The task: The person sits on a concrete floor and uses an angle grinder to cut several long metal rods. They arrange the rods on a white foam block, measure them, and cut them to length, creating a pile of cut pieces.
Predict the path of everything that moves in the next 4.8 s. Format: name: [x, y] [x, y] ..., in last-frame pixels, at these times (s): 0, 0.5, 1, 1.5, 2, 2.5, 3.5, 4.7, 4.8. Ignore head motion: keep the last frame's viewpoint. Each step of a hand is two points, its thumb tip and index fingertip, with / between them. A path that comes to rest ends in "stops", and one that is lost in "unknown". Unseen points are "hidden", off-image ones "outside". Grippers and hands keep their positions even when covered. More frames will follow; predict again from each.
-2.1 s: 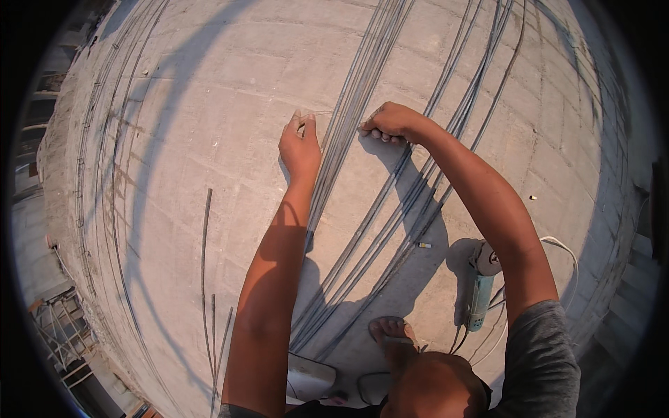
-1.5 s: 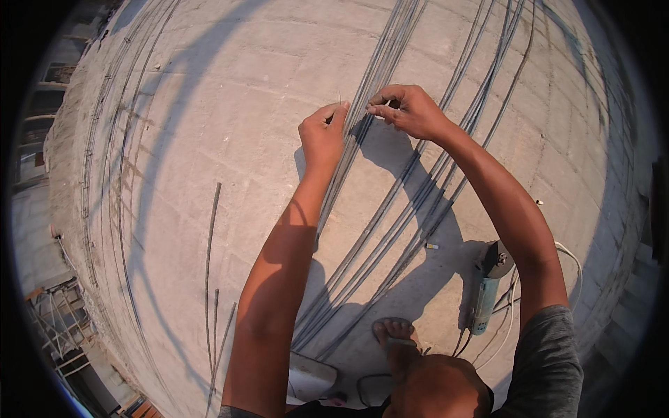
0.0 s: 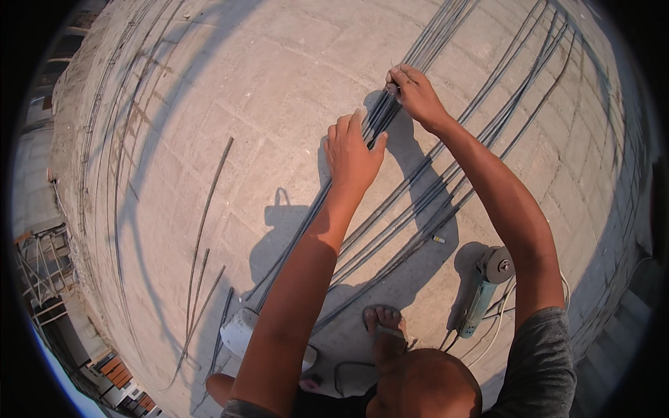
bundle of long metal rods: [390, 99] [390, 96] [397, 95] [400, 89] [396, 87] [406, 91] [401, 88] [389, 101] [389, 101]
thin tie wire: [392, 75] [393, 71] [398, 93] [409, 88] [396, 86] [401, 89] [411, 101] [411, 106] hidden
left hand: [376, 133]/[359, 115] [358, 155]/[350, 132] [395, 111]/[382, 95] [394, 106]/[391, 97] [393, 100]/[390, 96] [398, 105]/[400, 97] [392, 100]/[390, 93] [372, 212]/[360, 181] [353, 240]/[342, 214]
right hand: [389, 67]/[384, 84] [379, 67]/[385, 82] [398, 71]/[392, 85] [407, 68]/[409, 39] [412, 81]/[415, 82] [412, 73]/[415, 75] [420, 99]/[427, 99] [430, 119]/[442, 118] [417, 166]/[431, 159]

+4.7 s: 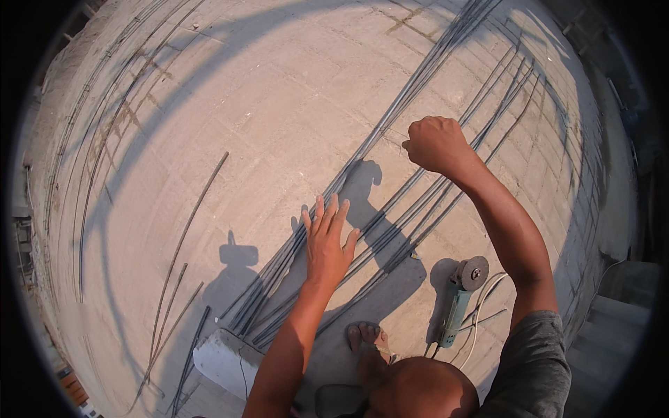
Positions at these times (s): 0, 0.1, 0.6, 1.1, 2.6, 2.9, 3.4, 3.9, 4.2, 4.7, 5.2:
small bunch of dark metal rods: [181, 387] [181, 387] [181, 387] [181, 387] [182, 391] [182, 396] [189, 403] [196, 403] [193, 400] [190, 394] [185, 386]
left hand: [354, 230]/[345, 200] [337, 256]/[328, 230] [248, 364]/[246, 351] [203, 370]/[197, 361] [201, 339]/[198, 334] [201, 348]/[197, 342] [212, 374]/[207, 368] [221, 377]/[218, 371] [220, 376]/[220, 371] [206, 367]/[206, 362] [198, 357]/[193, 353]
right hand: [408, 147]/[418, 147] [397, 186]/[409, 181] [358, 347]/[369, 353] [357, 307]/[371, 310] [222, 357]/[221, 356] [243, 351]/[244, 351] [240, 398]/[241, 395] [278, 409]/[281, 402] [279, 405]/[279, 401] [276, 405]/[276, 399] [271, 407]/[272, 400]

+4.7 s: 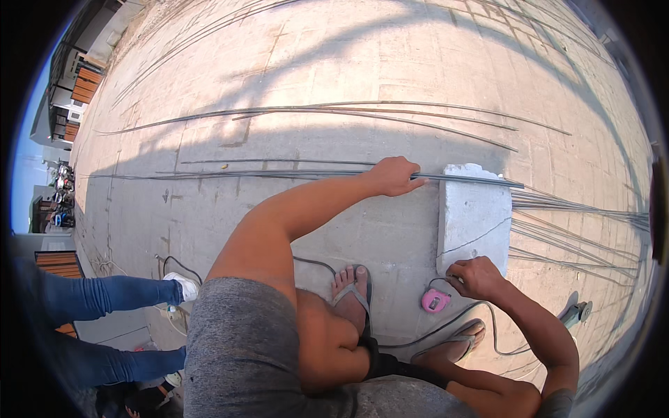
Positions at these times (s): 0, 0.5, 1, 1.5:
small bunch of dark metal rods: [324, 173] [334, 163] [380, 160] [488, 169]
left hand: [425, 182]/[410, 179] [399, 166]/[397, 159] [454, 163]/[457, 157] [476, 208]/[483, 203]
right hand: [448, 281]/[453, 277] [441, 279]/[447, 274] [533, 220]/[528, 233] [456, 313]/[453, 321]

